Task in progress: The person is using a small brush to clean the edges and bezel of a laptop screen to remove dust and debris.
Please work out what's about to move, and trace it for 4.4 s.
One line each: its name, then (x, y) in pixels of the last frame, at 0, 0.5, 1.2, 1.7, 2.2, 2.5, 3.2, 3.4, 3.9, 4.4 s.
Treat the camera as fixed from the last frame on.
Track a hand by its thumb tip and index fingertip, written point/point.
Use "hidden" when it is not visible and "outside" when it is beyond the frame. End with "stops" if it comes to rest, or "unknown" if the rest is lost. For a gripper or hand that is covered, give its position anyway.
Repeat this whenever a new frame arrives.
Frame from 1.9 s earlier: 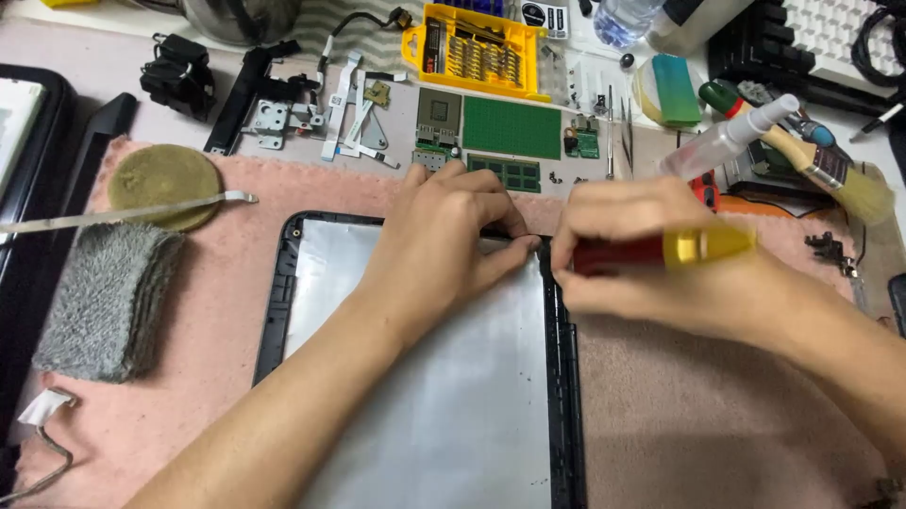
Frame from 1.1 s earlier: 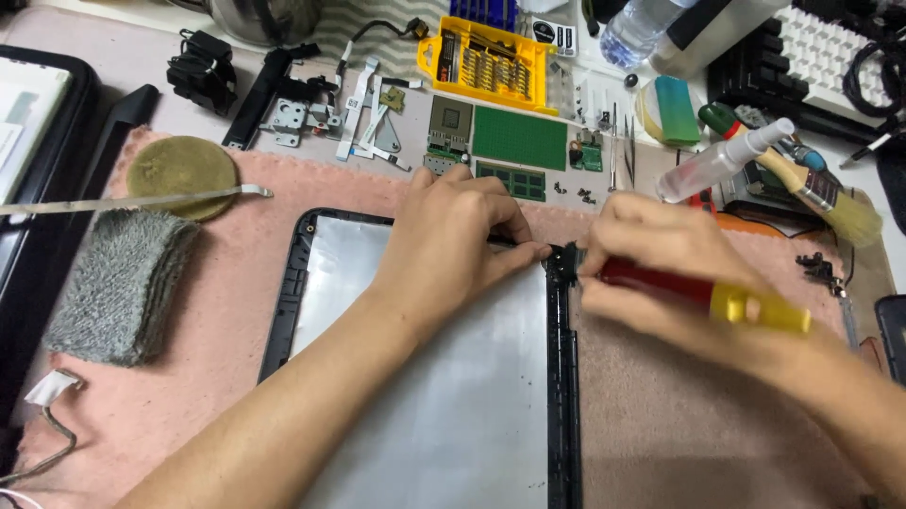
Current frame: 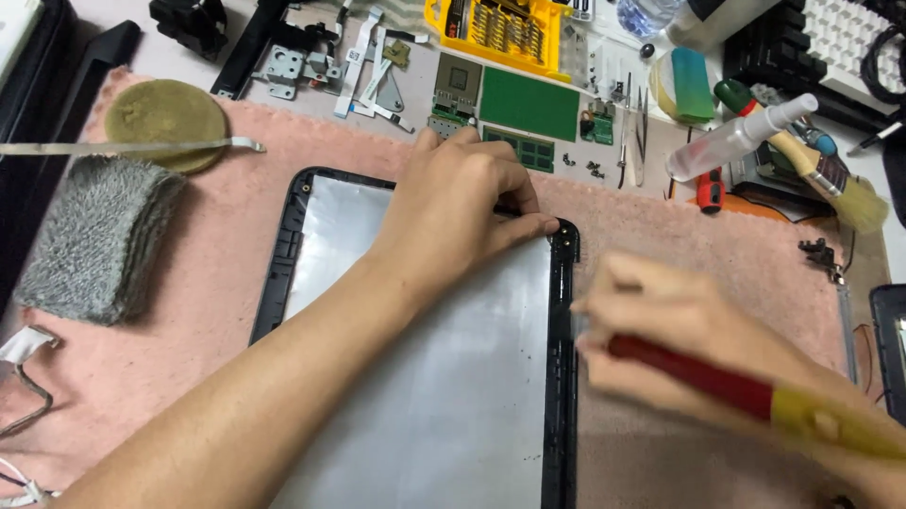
small brush with red and yellow handle: (722, 386) (715, 407) (742, 391) (718, 416) (714, 420) (696, 426) (669, 406) (705, 413) (784, 297) (786, 334)
right hand: (580, 351)/(616, 359) (590, 343)/(618, 361) (597, 349)/(619, 361) (597, 360)/(618, 366) (586, 352)/(639, 374) (584, 358)/(626, 377) (581, 338)/(612, 355) (598, 362)/(615, 351) (627, 272)/(632, 244) (649, 302)/(653, 262)

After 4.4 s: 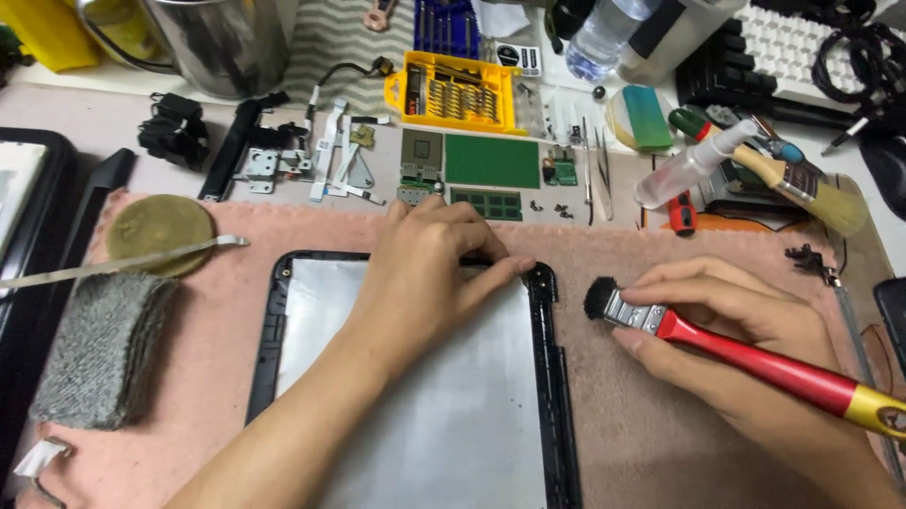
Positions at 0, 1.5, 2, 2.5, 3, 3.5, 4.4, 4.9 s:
small brush with red and yellow handle: (757, 362) (763, 336) (689, 418) (625, 447) (626, 453) (642, 442) (706, 441) (716, 396)
left hand: (529, 269)/(498, 266) (533, 256)/(507, 252) (531, 264)/(496, 265) (527, 257)/(491, 263) (522, 252)/(482, 259) (524, 252)/(483, 260) (530, 257)/(489, 258) (532, 256)/(492, 257)
right hand: (623, 341)/(619, 302) (643, 319)/(636, 306) (583, 374)/(589, 345) (559, 382)/(568, 369) (553, 365)/(577, 357) (565, 361)/(582, 344) (571, 374)/(594, 394) (575, 367)/(599, 380)

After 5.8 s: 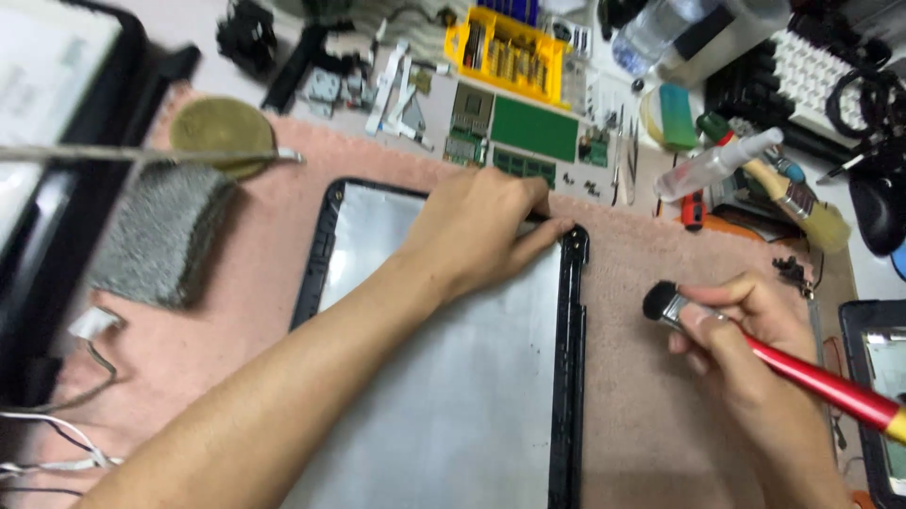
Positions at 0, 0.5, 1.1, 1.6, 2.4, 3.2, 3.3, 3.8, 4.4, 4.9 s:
small brush with red and yellow handle: (793, 369) (751, 378) (724, 357) (671, 321) (609, 334) (676, 383) (675, 371) (676, 416) (676, 429) (685, 476)
left hand: (572, 222)/(534, 223) (547, 262)/(556, 242) (575, 460)/(553, 339) outside/(544, 412) outside/(530, 396) outside/(540, 402) stops
right hand: (685, 312)/(683, 310) (632, 333)/(631, 307) (619, 350)/(602, 312) (611, 373)/(598, 326) (575, 371)/(567, 354) (591, 394)/(587, 391) (585, 400)/(590, 393) (594, 419)/(594, 422) (592, 437)/(611, 456) (584, 462)/(611, 485)

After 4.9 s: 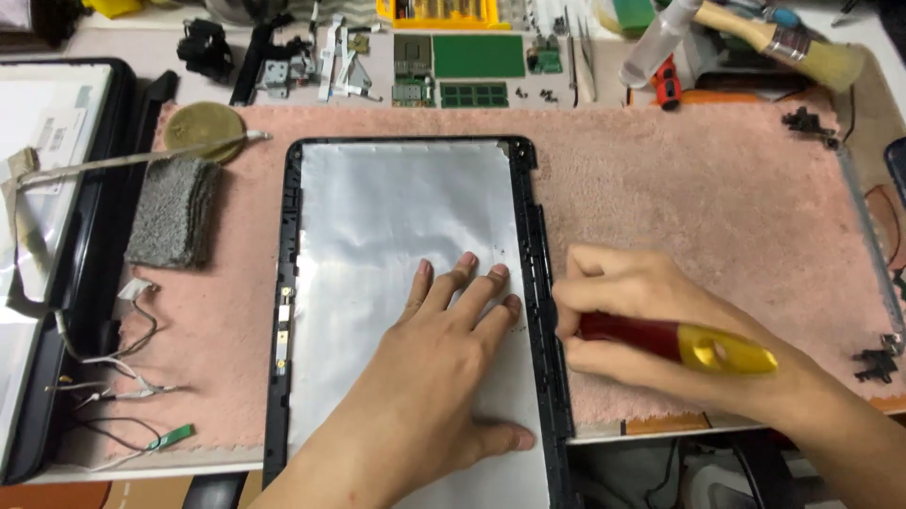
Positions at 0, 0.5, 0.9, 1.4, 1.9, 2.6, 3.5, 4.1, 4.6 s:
small brush with red and yellow handle: (654, 338) (665, 338) (648, 335) (646, 390) (676, 458) (698, 467) (765, 240) (780, 236) (707, 250)
left hand: (528, 454)/(512, 306) (525, 455)/(512, 312) (524, 452)/(515, 305) (524, 451)/(512, 309) (522, 454)/(511, 316) (521, 462)/(509, 325) (537, 432)/(509, 406) (512, 403)/(508, 373) (511, 412)/(475, 321)
right hand: (553, 345)/(586, 363) (564, 354)/(588, 373) (562, 359)/(583, 371) (558, 371)/(579, 381) (575, 434)/(612, 449) (587, 449)/(611, 462) (623, 244)/(644, 216) (680, 181)/(638, 212) (596, 246)/(596, 230)

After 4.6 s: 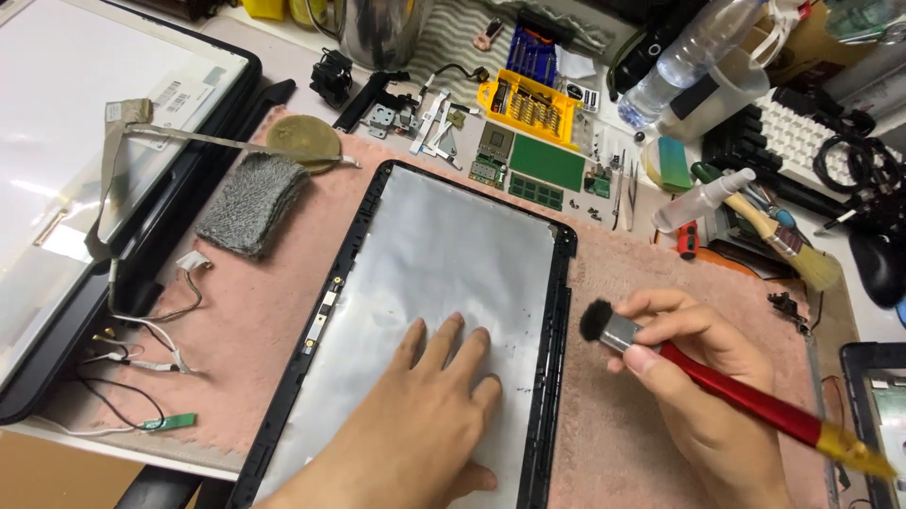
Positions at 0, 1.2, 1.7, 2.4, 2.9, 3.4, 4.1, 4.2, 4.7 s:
small brush with red and yellow handle: (729, 392) (671, 321) (656, 302) (642, 362) (625, 323) (591, 285) (593, 309) (593, 317) (594, 316)
left hand: (492, 488)/(482, 387) (464, 480)/(502, 393) (461, 491)/(505, 394) (466, 483)/(503, 384) (469, 494)/(502, 390) outside/(529, 364) stops
right hand: (630, 357)/(636, 343) (578, 300)/(577, 290) (564, 296)/(582, 311) (568, 322)/(583, 345) (566, 314)/(580, 340) (548, 295)/(574, 317) (544, 308)/(561, 339) (539, 317)/(562, 351) (536, 324)/(561, 352)

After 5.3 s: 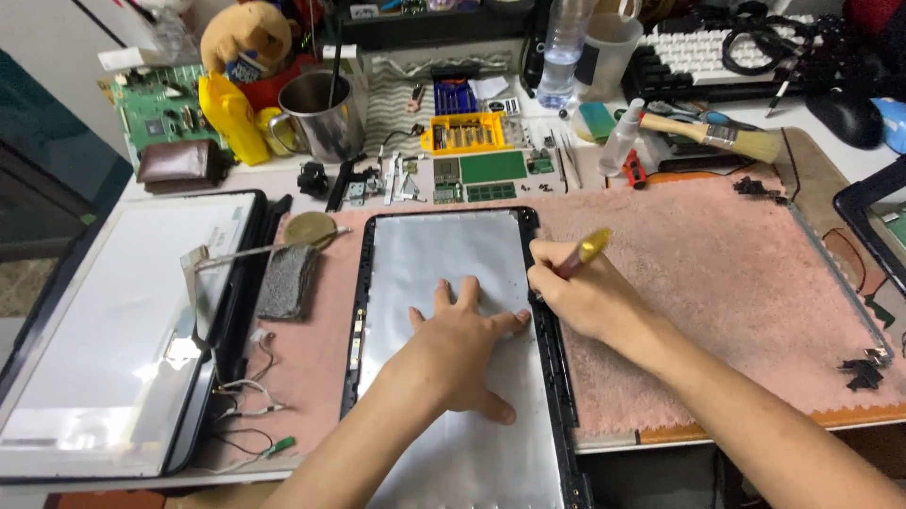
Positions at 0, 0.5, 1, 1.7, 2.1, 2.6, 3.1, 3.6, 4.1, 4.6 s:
small brush with red and yellow handle: (569, 266) (570, 270) (585, 258) (564, 277) (573, 278) (588, 328) (587, 290) (565, 248) (542, 266) (526, 259)
left hand: (513, 426)/(525, 314) (503, 422)/(517, 326) (487, 432)/(516, 336) (503, 446)/(521, 324) (484, 434)/(514, 335) (502, 436)/(515, 330) (502, 427)/(513, 328) (495, 426)/(510, 329) (494, 428)/(487, 315) (463, 422)/(489, 318)
right hand: (534, 276)/(555, 294) (527, 284)/(540, 309) (532, 279)/(550, 303) (532, 296)/(554, 301) (531, 285)/(547, 303) (540, 329)/(559, 348) (541, 290)/(545, 301) (517, 270)/(520, 258) (520, 289)/(524, 286) (518, 285)/(523, 280)

